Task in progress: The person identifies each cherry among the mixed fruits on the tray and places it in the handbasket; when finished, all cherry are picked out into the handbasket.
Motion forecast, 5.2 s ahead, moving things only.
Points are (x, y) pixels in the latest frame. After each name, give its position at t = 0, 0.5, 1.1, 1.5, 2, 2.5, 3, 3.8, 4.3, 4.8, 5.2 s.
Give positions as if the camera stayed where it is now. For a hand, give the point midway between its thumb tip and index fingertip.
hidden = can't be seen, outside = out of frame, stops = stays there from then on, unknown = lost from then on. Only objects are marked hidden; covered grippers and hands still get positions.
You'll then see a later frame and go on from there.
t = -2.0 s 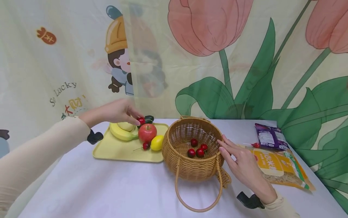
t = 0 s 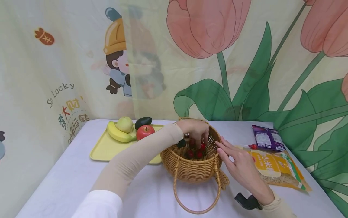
left hand: (202, 147) (200, 146) (201, 147) (201, 148) (202, 147) (194, 136) (163, 128) (139, 151) (143, 150) stops

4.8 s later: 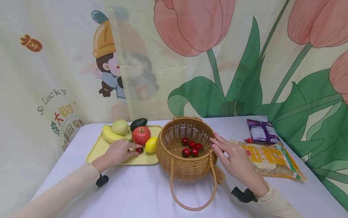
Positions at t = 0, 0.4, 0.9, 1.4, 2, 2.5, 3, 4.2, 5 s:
dark red cherry: (140, 150) (139, 150) (136, 150) (130, 145) (157, 134) (182, 128) (193, 129) (202, 143) hidden
left hand: (138, 152) (138, 152) (135, 152) (129, 149) (156, 137) (182, 130) (194, 131) (202, 145) (202, 145)

